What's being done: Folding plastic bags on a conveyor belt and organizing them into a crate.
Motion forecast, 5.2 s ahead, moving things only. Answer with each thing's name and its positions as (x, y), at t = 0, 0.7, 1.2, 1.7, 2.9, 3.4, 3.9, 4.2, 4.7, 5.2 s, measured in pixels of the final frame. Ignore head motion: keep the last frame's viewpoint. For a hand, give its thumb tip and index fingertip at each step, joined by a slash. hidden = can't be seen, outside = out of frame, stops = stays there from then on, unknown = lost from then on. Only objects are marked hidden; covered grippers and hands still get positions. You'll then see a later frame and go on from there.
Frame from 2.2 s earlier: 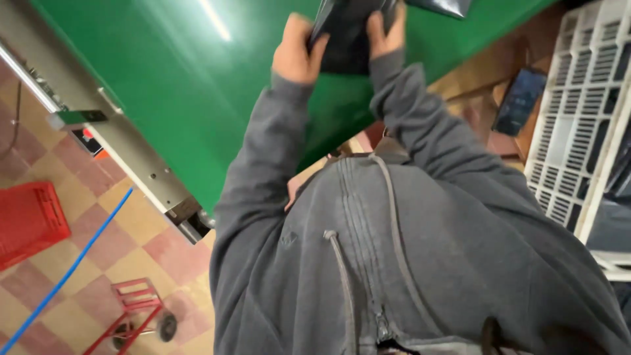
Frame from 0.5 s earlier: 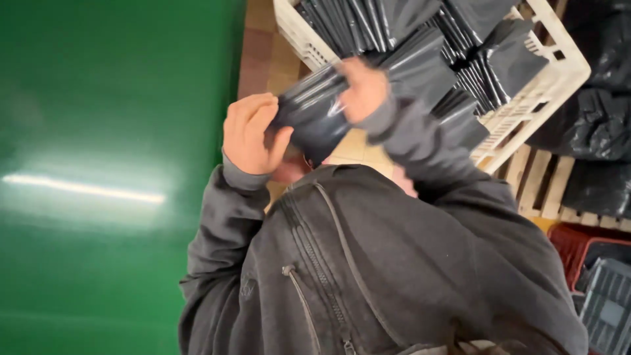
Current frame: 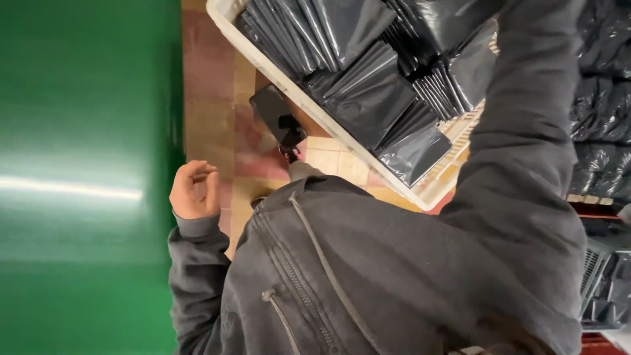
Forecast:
folded black plastic bag: (347, 51) outside hidden hidden hidden hidden hidden hidden hidden hidden
black plastic bag: hidden hidden (13, 187) (84, 178) (51, 143) (62, 174) (66, 181) (90, 146) (94, 148) (82, 152)
black plastic bag: hidden hidden outside outside outside outside outside outside outside (143, 335)
left hand: (212, 171)/(202, 161) (212, 208)/(199, 202) (202, 235)/(175, 230) (178, 198)/(164, 188) outside (57, 242)/(76, 197) (141, 209)/(138, 207) (76, 166)/(110, 167) (80, 215)/(65, 227) (209, 351)/(216, 344)

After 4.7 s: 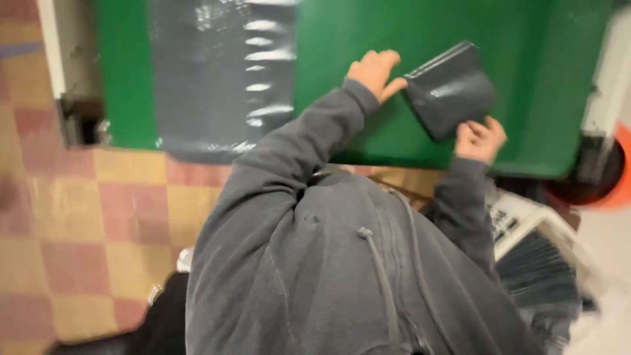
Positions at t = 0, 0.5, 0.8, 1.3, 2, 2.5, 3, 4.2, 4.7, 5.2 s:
black plastic bag: (225, 74) (245, 95) (224, 107) (253, 11) outside (237, 36) (245, 59) (409, 202) outside (423, 318)
left hand: (401, 77)/(390, 58) (180, 145)/(183, 148) (183, 162)/(184, 168) outside outside (164, 19)/(177, 5) (229, 102)/(229, 97) (376, 184)/(394, 169) outside unknown
right hand: (462, 125)/(476, 117) (318, 152)/(309, 156) (314, 175)/(320, 170) outside outside (290, 65)/(282, 60) (232, 114)/(218, 97) (404, 216)/(439, 212) outside (437, 341)/(428, 341)

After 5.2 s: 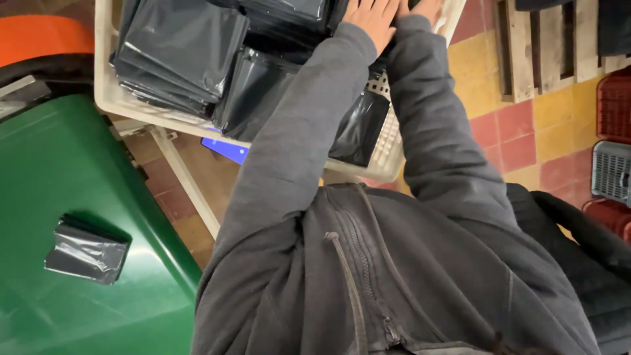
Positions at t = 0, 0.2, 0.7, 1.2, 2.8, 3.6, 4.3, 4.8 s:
black plastic bag: (380, 30) (380, 34) (378, 35) outside hidden hidden hidden hidden
black plastic bag: hidden hidden hidden hidden (149, 254) (126, 247) (79, 292) (108, 266)
right hand: outside outside/(384, 3) (397, 0)/(386, 10) outside (184, 237)/(172, 218) unknown

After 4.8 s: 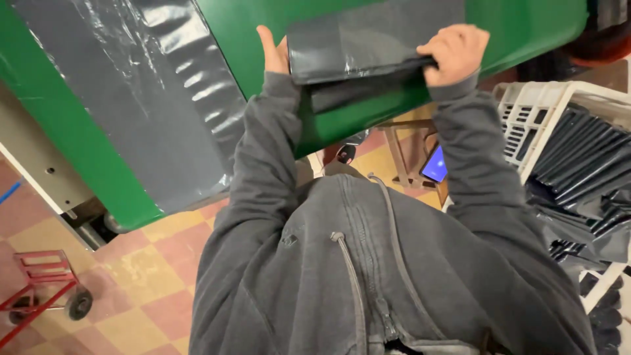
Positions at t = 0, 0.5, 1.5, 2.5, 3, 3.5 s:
black plastic bag: (375, 47) (364, 60) (427, 49) (414, 39) stops
black plastic bag: (138, 94) (138, 94) (138, 94) (179, 129) (125, 63) (125, 69)
left hand: (259, 28)/(310, 21) (338, 113)/(332, 86) (357, 75)/(338, 73) (91, 153)/(108, 147) (90, 65)/(67, 59) (70, 73)/(120, 51)
right hand: (430, 57)/(423, 48) (430, 66)/(422, 55) (430, 68)/(453, 60) (271, 58)/(273, 56) unknown

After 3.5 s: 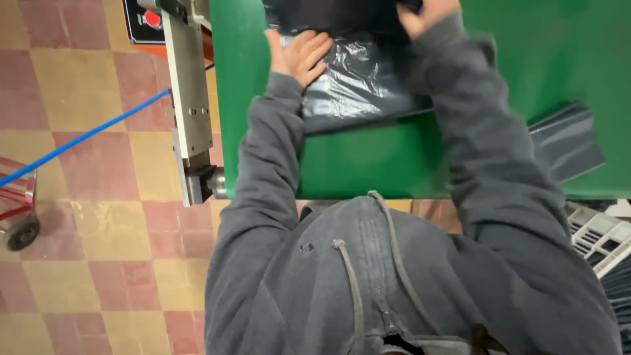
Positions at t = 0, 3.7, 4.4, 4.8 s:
left hand: (278, 32)/(317, 32) (532, 223)/(550, 222) (483, 201)/(497, 201) (447, 190)/(457, 188)
right hand: (403, 31)/(407, 18) outside (465, 245)/(490, 238) (452, 236)/(457, 226)

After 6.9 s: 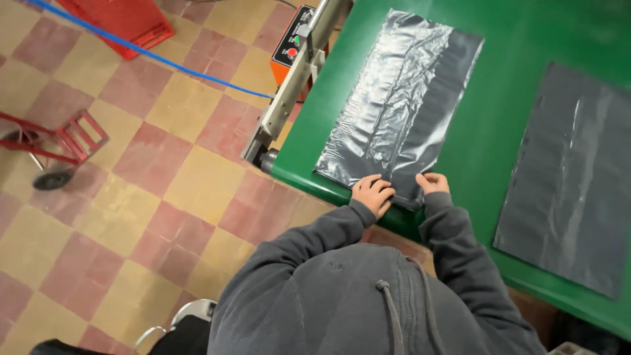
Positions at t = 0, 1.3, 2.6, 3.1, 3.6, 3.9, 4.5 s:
black plastic bag: (402, 106) (426, 114) (436, 82) (416, 111) (412, 130) (413, 123) (411, 133)
left hand: (390, 202)/(393, 190) (395, 80)/(391, 78) (403, 78)/(396, 66) (367, 95)/(398, 116) (365, 134)/(371, 126) (358, 127)/(359, 112) (377, 162)/(377, 161)
right hand: (418, 175)/(427, 172) (475, 116)/(492, 109) (457, 106)/(463, 100) (449, 133)/(446, 131) (435, 174)/(435, 170) (433, 167)/(431, 161) (384, 168)/(387, 142)

